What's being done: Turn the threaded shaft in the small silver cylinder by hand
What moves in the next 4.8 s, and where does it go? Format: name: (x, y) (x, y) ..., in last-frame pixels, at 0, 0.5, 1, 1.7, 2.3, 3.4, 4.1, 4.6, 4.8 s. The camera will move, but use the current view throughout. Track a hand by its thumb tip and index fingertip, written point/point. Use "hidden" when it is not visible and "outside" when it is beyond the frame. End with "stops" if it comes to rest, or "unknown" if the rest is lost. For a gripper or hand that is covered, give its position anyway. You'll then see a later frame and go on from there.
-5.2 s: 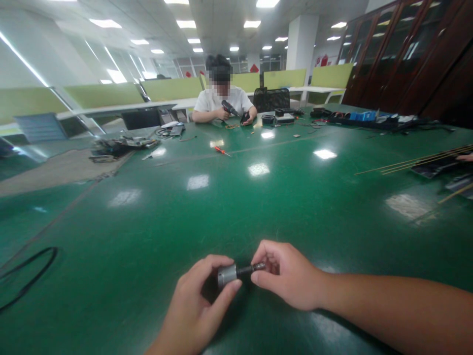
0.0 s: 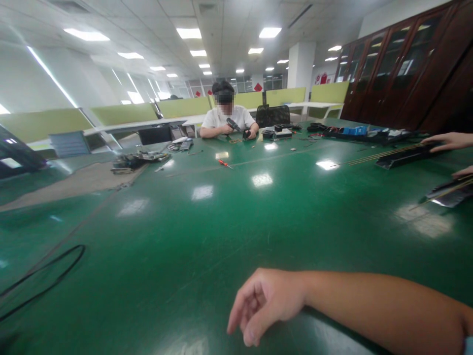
right hand: (252, 354)/(231, 339) outside/(231, 338) (249, 282)/(241, 268) (252, 280)/(241, 264) (243, 276)/(242, 274) stops

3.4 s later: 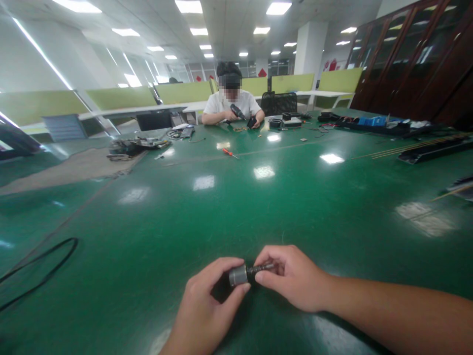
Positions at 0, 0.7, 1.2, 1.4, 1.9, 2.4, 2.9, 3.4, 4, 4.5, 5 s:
small silver cylinder with threaded shaft: (246, 273) (245, 272) (243, 272) (243, 272) (241, 271) (240, 271) (240, 271) (239, 271) (238, 270) stops
left hand: (242, 281)/(245, 267) (241, 280)/(242, 265) (240, 280)/(240, 265) (240, 281)/(240, 265) (239, 279)/(239, 265) (237, 279)/(238, 262) (237, 279)/(236, 263) (237, 278)/(236, 262) (236, 279)/(234, 262) stops
right hand: (257, 279)/(255, 277) (257, 278)/(256, 276) (257, 278)/(256, 276) (257, 277)/(256, 275) (258, 275)/(258, 277) (257, 276)/(258, 277) (258, 275)/(258, 276) (257, 276)/(257, 277) (257, 275)/(259, 276) (257, 272)/(259, 277) (258, 268)/(263, 279)

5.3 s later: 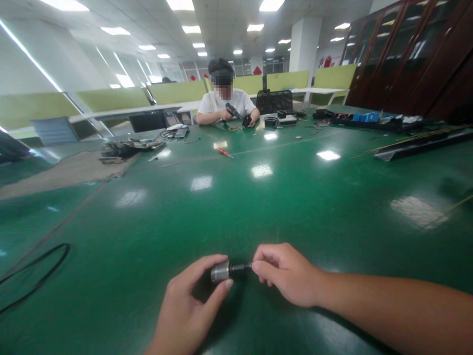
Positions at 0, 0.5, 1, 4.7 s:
right hand: (252, 268)/(259, 279) (253, 268)/(261, 281) (253, 267)/(262, 281) outside

